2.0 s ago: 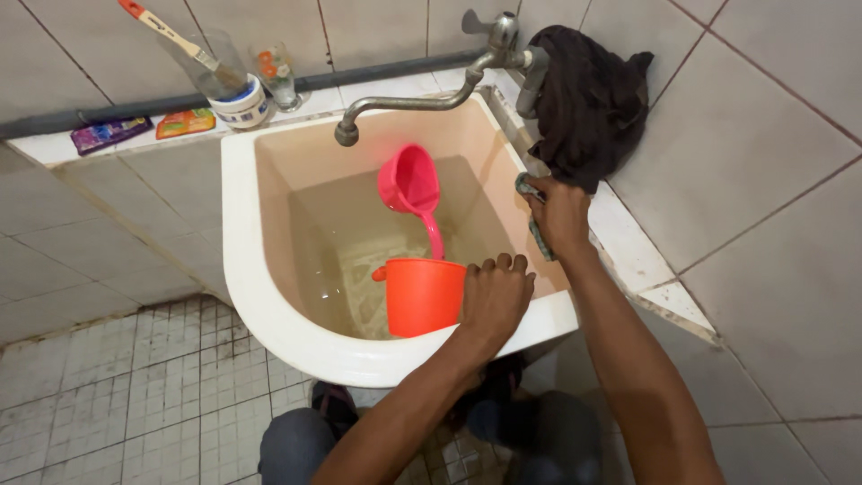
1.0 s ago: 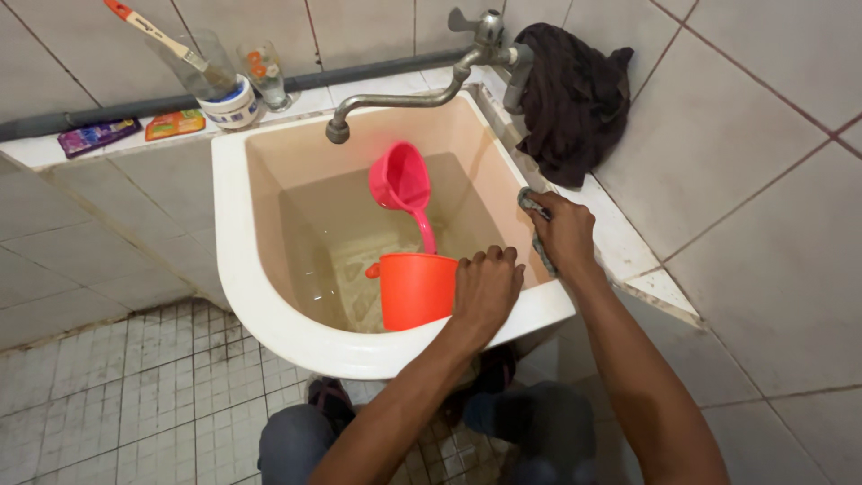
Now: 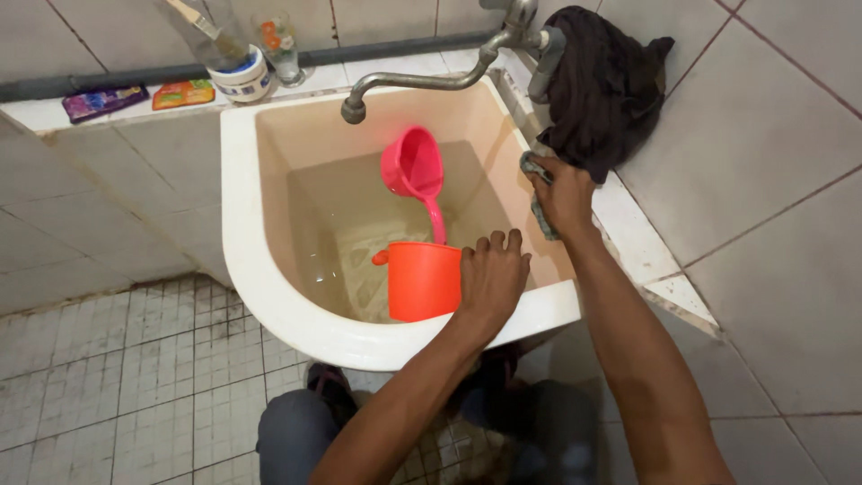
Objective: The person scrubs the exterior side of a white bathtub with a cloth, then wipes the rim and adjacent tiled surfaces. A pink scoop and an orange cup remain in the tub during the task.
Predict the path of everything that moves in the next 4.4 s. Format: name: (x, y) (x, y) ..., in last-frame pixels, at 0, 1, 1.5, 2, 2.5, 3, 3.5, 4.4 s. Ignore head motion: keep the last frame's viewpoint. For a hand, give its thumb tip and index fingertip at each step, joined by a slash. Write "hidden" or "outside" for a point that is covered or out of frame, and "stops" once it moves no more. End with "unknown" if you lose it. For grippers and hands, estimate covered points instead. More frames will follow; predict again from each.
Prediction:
green checkered cloth: (540, 194) (533, 185) (517, 163) (524, 174) (545, 205) (560, 231) (574, 258) (561, 237)
left hand: (527, 258)/(513, 239) (521, 256)/(509, 214) (518, 257)/(505, 209) (520, 260)/(503, 212) (522, 263)/(506, 219) (526, 265)/(510, 226) stops
right hand: (529, 174)/(533, 156) (527, 169)/(529, 151) (512, 148)/(511, 133) (518, 158)/(519, 139) (534, 185)/(539, 166) (549, 213)/(556, 193) (560, 236)/(567, 217) (552, 214)/(557, 195)

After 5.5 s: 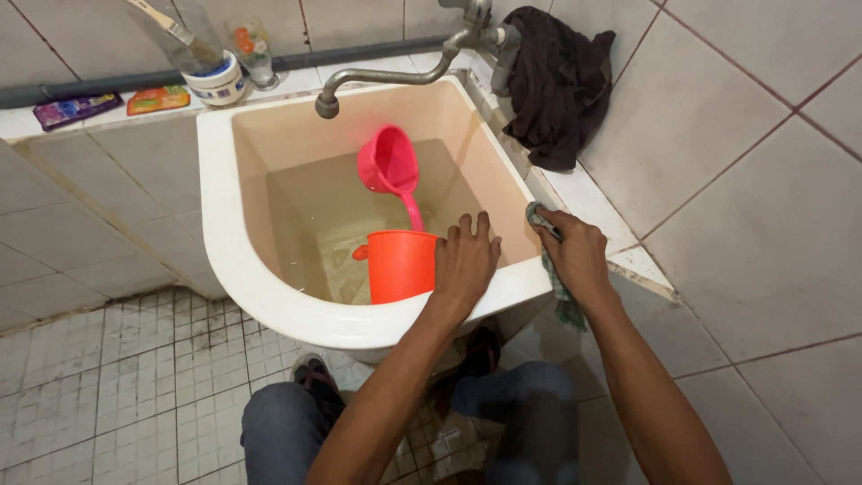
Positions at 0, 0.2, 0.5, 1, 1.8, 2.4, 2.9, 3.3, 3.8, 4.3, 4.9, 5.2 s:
green checkered cloth: (554, 264) (555, 268) (558, 274) (542, 270) (529, 275) (535, 280) (533, 278) (518, 300) (532, 280) (497, 279) (496, 286) (539, 271)
left hand: (498, 242)/(481, 215) (498, 242)/(481, 215) (498, 243)/(482, 216) (497, 242)/(481, 217) (464, 269)/(447, 256) (436, 284)/(423, 296) stops
right hand: (538, 228)/(541, 210) (540, 232)/(546, 216) (549, 246)/(555, 229) (538, 273)/(543, 253) (526, 274)/(531, 258) (488, 289)/(497, 281) (474, 299)/(479, 284) (492, 293)/(508, 272) (522, 275)/(538, 258) (487, 289)/(493, 269) (488, 289)/(495, 271) (530, 271)/(538, 256)

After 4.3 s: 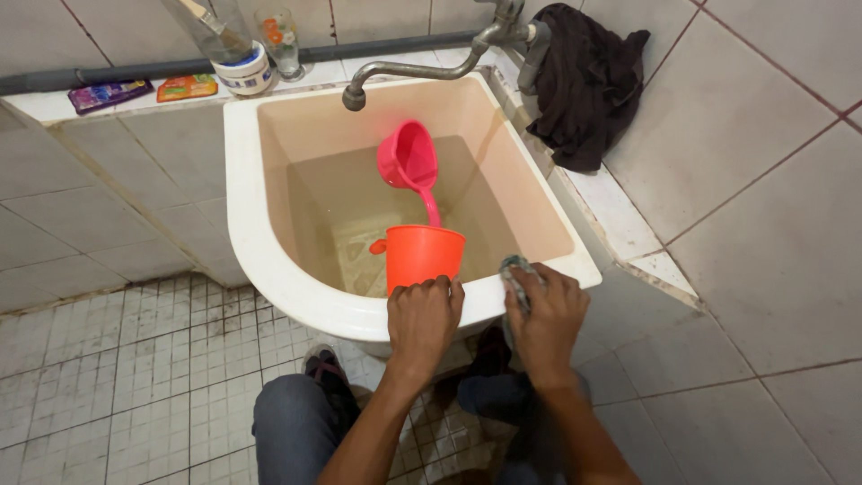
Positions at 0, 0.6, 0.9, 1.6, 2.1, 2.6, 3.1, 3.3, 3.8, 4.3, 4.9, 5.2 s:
green checkered cloth: (520, 280) (519, 287) (563, 274) (495, 291) (503, 291) (490, 296) (465, 303) (480, 298) (500, 293) (455, 306) (495, 293) (449, 306)
left hand: (456, 281)/(443, 298) (453, 282)/(441, 300) (454, 282)/(442, 299) (453, 280)/(442, 299) (444, 283)/(430, 297) (412, 279)/(401, 304) stops
right hand: (509, 290)/(517, 269) (510, 289)/(518, 272) (553, 274)/(562, 259) (482, 296)/(490, 278) (491, 296)/(498, 279) (478, 300)/(487, 283) (449, 312)/(455, 293) (467, 307)/(473, 288) (487, 296)/(496, 280) (435, 316)/(441, 297) (481, 298)/(488, 281) (432, 314)/(437, 295)

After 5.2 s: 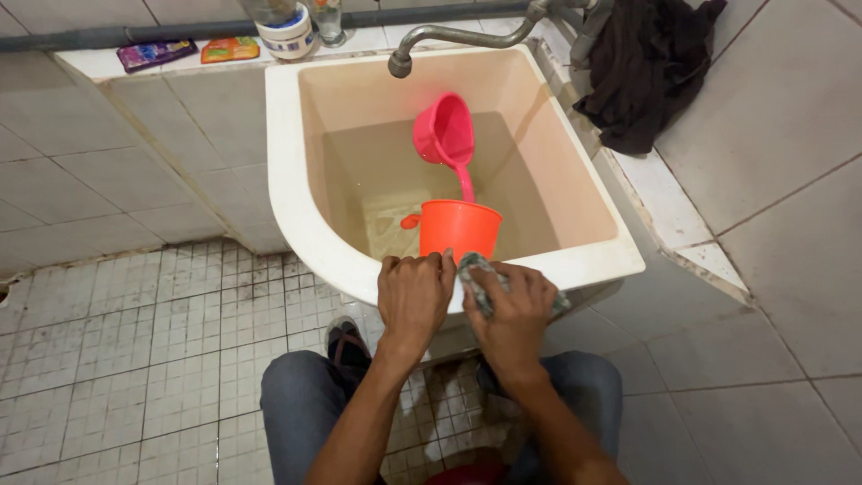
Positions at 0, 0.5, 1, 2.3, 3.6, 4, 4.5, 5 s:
green checkered cloth: (488, 283) (505, 279) (559, 266) (532, 272) (518, 278) (487, 290) (505, 280) (486, 288)
right hand: (469, 289)/(477, 271) (488, 287)/(496, 269) (546, 267)/(558, 253) (518, 277)/(528, 260) (507, 284)/(515, 265) (454, 298)/(461, 277) (494, 289)/(501, 269) (465, 295)/(470, 274)

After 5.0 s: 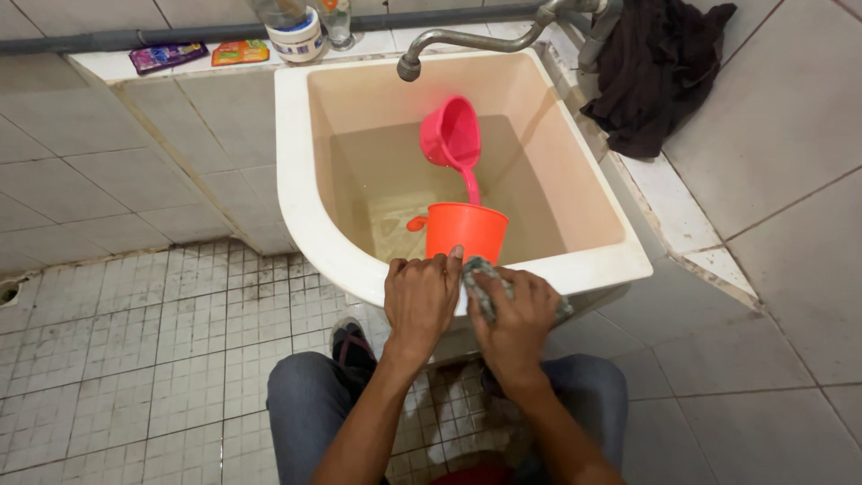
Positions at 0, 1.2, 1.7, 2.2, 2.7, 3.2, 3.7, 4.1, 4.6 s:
green checkered cloth: (494, 288) (498, 287) (496, 303) (476, 309) (422, 291) (426, 297) (394, 289) (370, 270) (353, 249)
left hand: (459, 252)/(443, 279) (457, 251)/(444, 281) (427, 245)/(435, 240) (401, 264)/(406, 246) (452, 303)/(410, 256) (443, 301)/(422, 266) (395, 282)/(380, 243) (374, 267)/(358, 228) (361, 238)/(302, 194)
right hand: (473, 296)/(478, 274) (474, 295)/(481, 275) (440, 314)/(443, 282) (412, 307)/(409, 281) (433, 301)/(434, 246) (466, 247)/(463, 243) (426, 247)/(435, 264) (410, 255)/(436, 281) (410, 257)/(437, 278)

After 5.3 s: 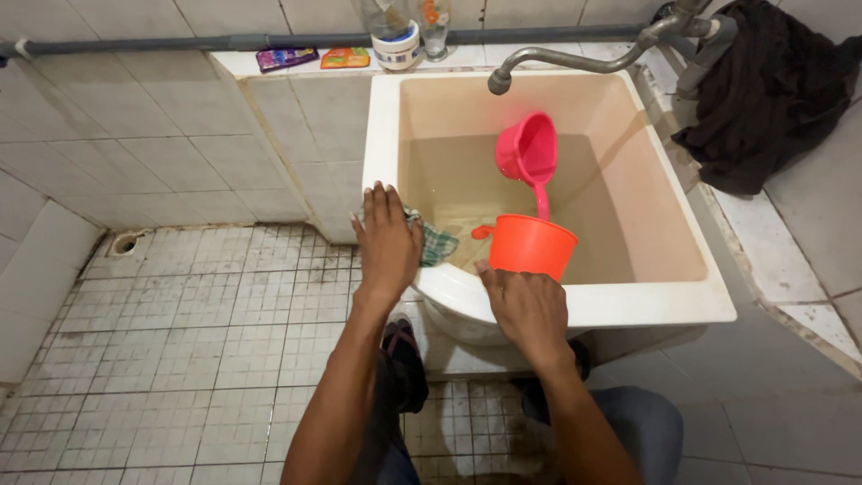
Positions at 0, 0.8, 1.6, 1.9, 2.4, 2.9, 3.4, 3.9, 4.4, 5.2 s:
green checkered cloth: (419, 238) (424, 256) (399, 223) (393, 210) (399, 236) (433, 273) (405, 250) (403, 262) (433, 296) (396, 259)
left hand: (417, 220)/(388, 188) (425, 242)/(399, 201) (413, 214)/(388, 180) (406, 203)/(392, 171) (413, 230)/(393, 195) (448, 271)/(418, 234) (420, 243)/(405, 207) (416, 265)/(416, 235) (458, 306)/(458, 276) (404, 263)/(407, 239)
right hand: (479, 265)/(496, 281) (476, 262)/(493, 279) (420, 182)/(434, 187) (428, 184)/(437, 188) (438, 183)/(449, 203) (442, 182)/(450, 199) (445, 182)/(453, 200) (445, 187)/(452, 202) (445, 207)/(448, 203) (445, 209)/(447, 204)

